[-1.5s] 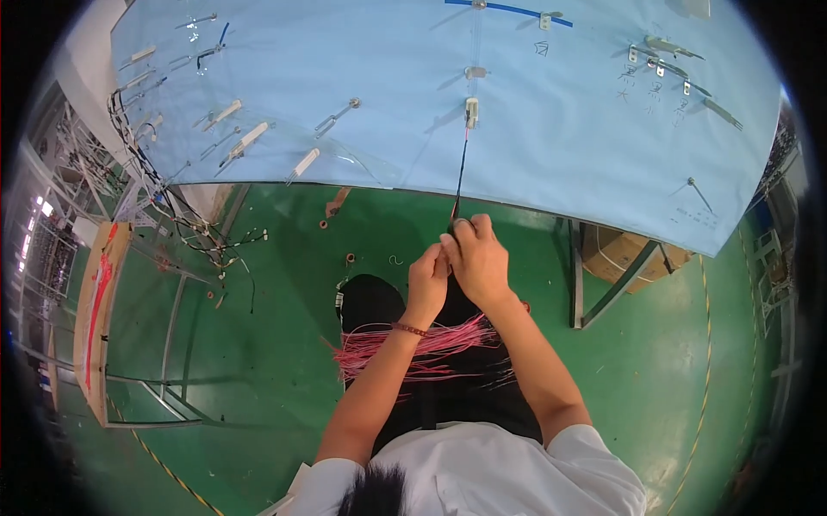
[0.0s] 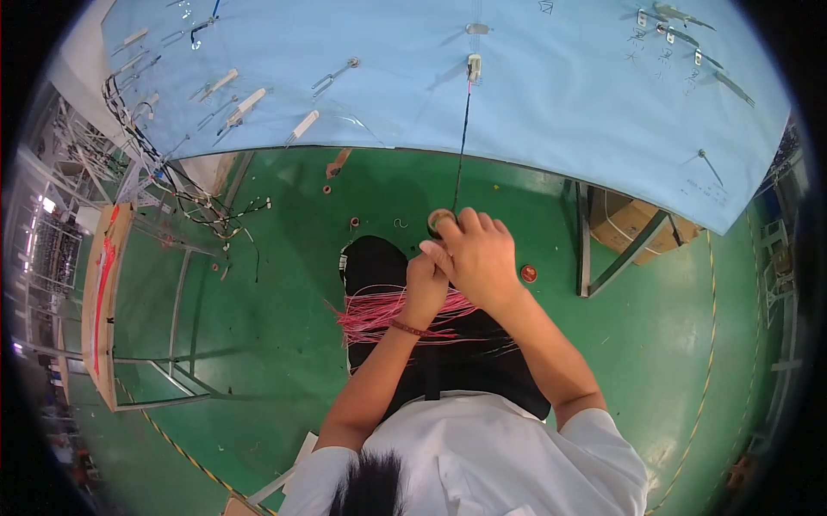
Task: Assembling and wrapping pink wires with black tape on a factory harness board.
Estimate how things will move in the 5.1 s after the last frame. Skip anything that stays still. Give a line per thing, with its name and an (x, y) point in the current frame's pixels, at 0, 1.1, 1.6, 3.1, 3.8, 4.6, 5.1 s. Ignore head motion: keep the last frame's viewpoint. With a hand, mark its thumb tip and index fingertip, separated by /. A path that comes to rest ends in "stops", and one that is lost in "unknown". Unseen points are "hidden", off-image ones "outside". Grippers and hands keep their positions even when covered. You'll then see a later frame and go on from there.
black tape roll: (441, 222) (452, 248) (443, 249) (451, 282) (442, 294) (456, 289) (440, 283)
left hand: (449, 248)/(453, 248) (439, 269)/(446, 270) (441, 275)/(448, 276) (436, 295)/(444, 299) (435, 300)/(439, 295) (434, 292)/(440, 293) (421, 287)/(422, 288)
right hand: (442, 240)/(448, 226) (450, 249)/(444, 251) (456, 240)/(449, 242) (457, 262)/(445, 264) (436, 307)/(443, 294) (451, 295)/(449, 295) (433, 283)/(436, 282)

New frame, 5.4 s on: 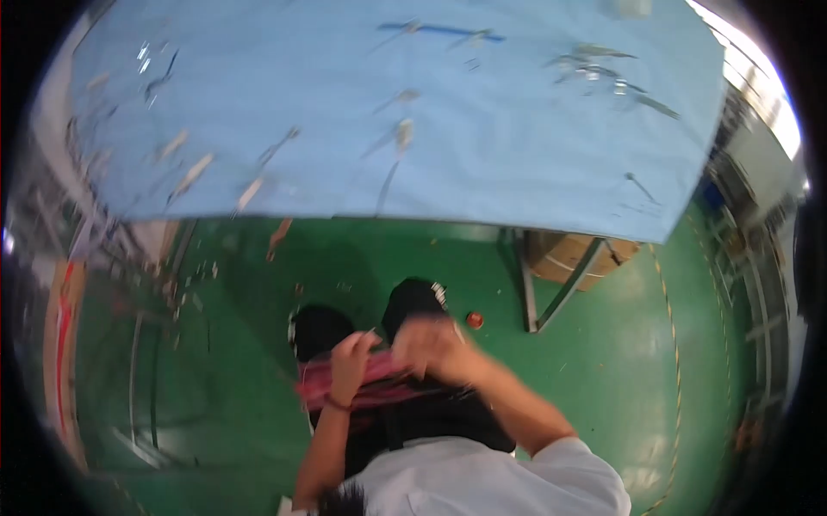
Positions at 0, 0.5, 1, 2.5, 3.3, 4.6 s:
pink wire with black tape wrap: (380, 226) (360, 244) (442, 395) hidden hidden hidden
left hand: (367, 338)/(373, 341) (365, 354)/(375, 350) (356, 447)/(358, 443) (432, 327)/(435, 326) (433, 332)/(435, 329) (424, 315)/(422, 312)
right hand: (405, 347)/(402, 351) (402, 138)/(408, 138) (539, 337)/(535, 333) (444, 318)/(438, 313) (443, 333)/(440, 323) (436, 312)/(430, 304)

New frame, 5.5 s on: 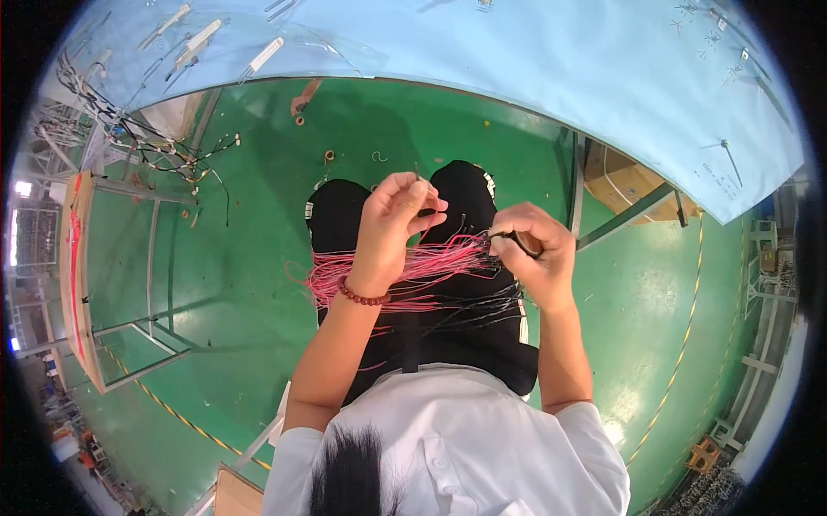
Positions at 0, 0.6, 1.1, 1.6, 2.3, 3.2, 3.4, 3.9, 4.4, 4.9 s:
black tape roll: (525, 243) (532, 197) (538, 53) outside (527, 51) (487, 43) (494, 47) (500, 53) (483, 48) (457, 48)
pink wire with black tape wrap: (355, 258) (377, 248) (388, 161) (420, 117) (436, 120) (419, 122) (417, 136) (412, 129) (394, 146) (399, 152)
left hand: (423, 188)/(429, 188) (482, 194)/(485, 203) (486, 64)/(494, 76) (481, 19)/(493, 28) (482, 25)/(489, 30) (472, 46)/(477, 42) (474, 52)/(480, 48) (467, 45)/(470, 39) (468, 59)/(471, 56) (468, 61)/(486, 73)
right hand: (501, 244)/(498, 235) (500, 198)/(497, 176) (515, 64)/(511, 49) outside (524, 31)/(516, 41) (488, 49)/(486, 33) (488, 60)/(496, 51) (502, 61)/(513, 58) (479, 58)/(484, 55) (486, 47)/(471, 45)

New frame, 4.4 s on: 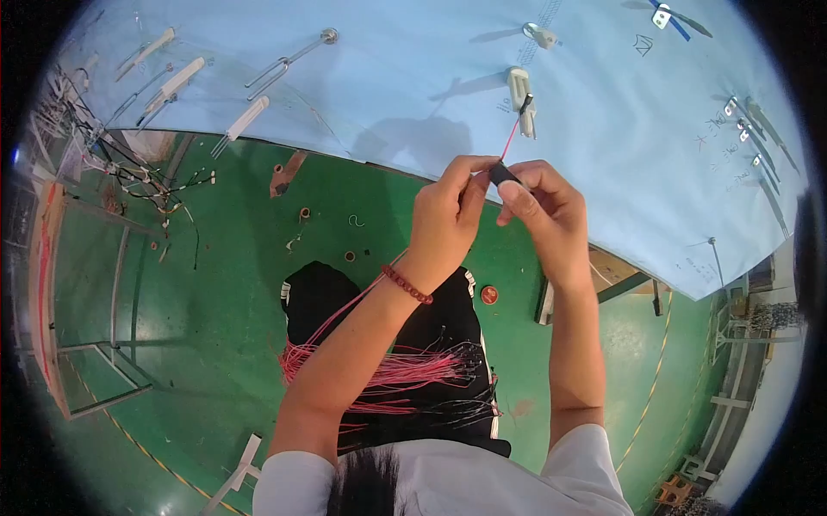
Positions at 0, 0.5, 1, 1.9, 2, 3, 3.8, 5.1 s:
black tape roll: (505, 178) (471, 163) (473, 203) (484, 211) (487, 210) hidden hidden (420, 310)
pink wire with black tape wrap: (385, 276) (390, 280) (394, 284) (428, 286) (434, 282) hidden hidden (456, 248)
left hand: (482, 179)/(484, 172) (484, 189)/(500, 203) (461, 225)/(457, 218) (462, 256)/(462, 246) (464, 258)/(464, 246) (461, 243)/(455, 242) (452, 290)/(456, 280) (424, 335)/(426, 322)
right hand: (499, 194)/(504, 186) (506, 168)/(487, 159) (464, 217)/(479, 204) (501, 201)/(497, 187) (510, 192)/(494, 183) (487, 193)/(481, 180) (496, 220)/(482, 211) (441, 321)/(449, 300)

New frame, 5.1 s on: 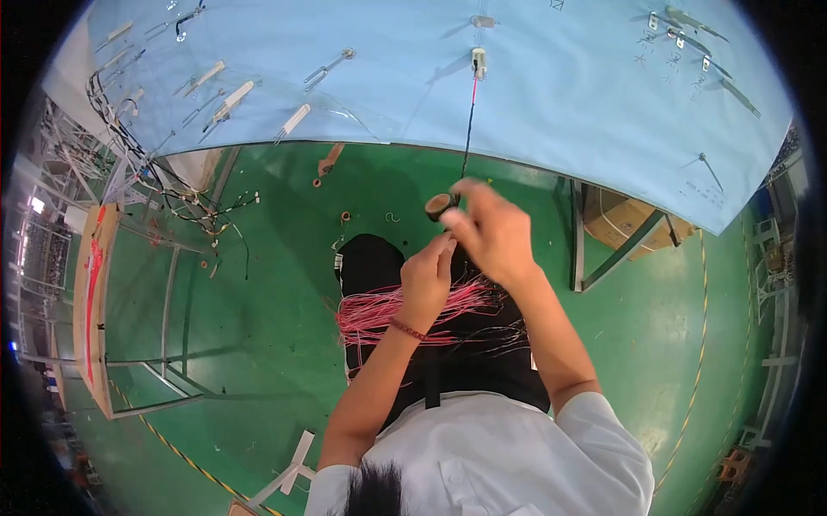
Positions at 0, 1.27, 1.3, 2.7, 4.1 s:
black tape roll: (441, 206) (455, 247) (453, 251) (448, 276) (420, 278)
pink wire with black tape wrap: (464, 172) (463, 192) stops
left hand: (451, 244)/(453, 237) (441, 270)/(445, 265) (441, 270)/(443, 265) (433, 291)/(435, 285) (431, 302)/(434, 294)
right hand: (458, 212)/(461, 197) (459, 256)/(459, 251) (458, 259)/(460, 250) (450, 284)/(449, 278) (468, 262)/(465, 251)

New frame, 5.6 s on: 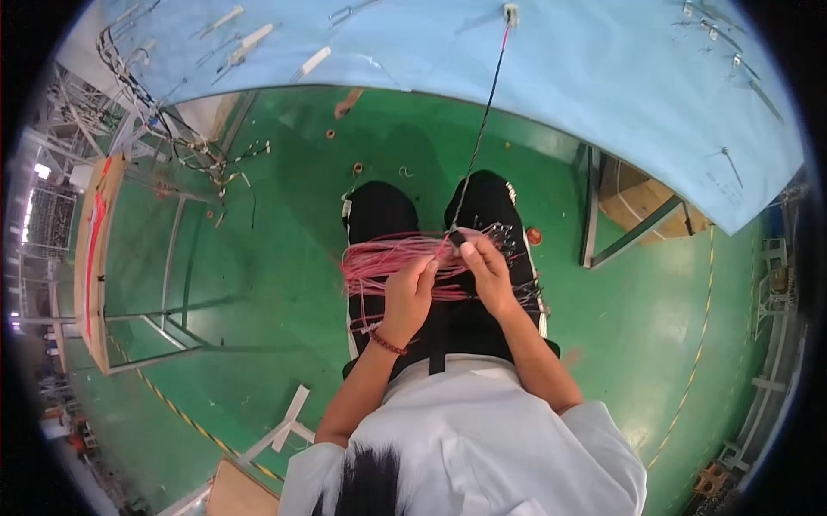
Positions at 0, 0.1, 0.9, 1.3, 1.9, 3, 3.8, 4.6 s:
black tape roll: (459, 240) (463, 249) (440, 246) (460, 262) (431, 257) hidden hidden hidden
pink wire with black tape wrap: (481, 139) (481, 150) (479, 156) (480, 157) (475, 159) (464, 138) (384, 163) hidden
left hand: (435, 266)/(435, 258) (440, 276)/(441, 265) (446, 284)/(453, 285) (440, 280)/(443, 278) (441, 283)/(449, 282) (415, 256)/(417, 258) (278, 275)/(276, 266) (434, 294)/(413, 235)
right hand: (465, 248)/(457, 247) (465, 258)/(460, 254) (467, 241)/(452, 230) (461, 272)/(450, 262) (458, 246)/(438, 241) (449, 336)/(453, 346) (533, 15)/(534, 19) (489, 264)/(478, 235)

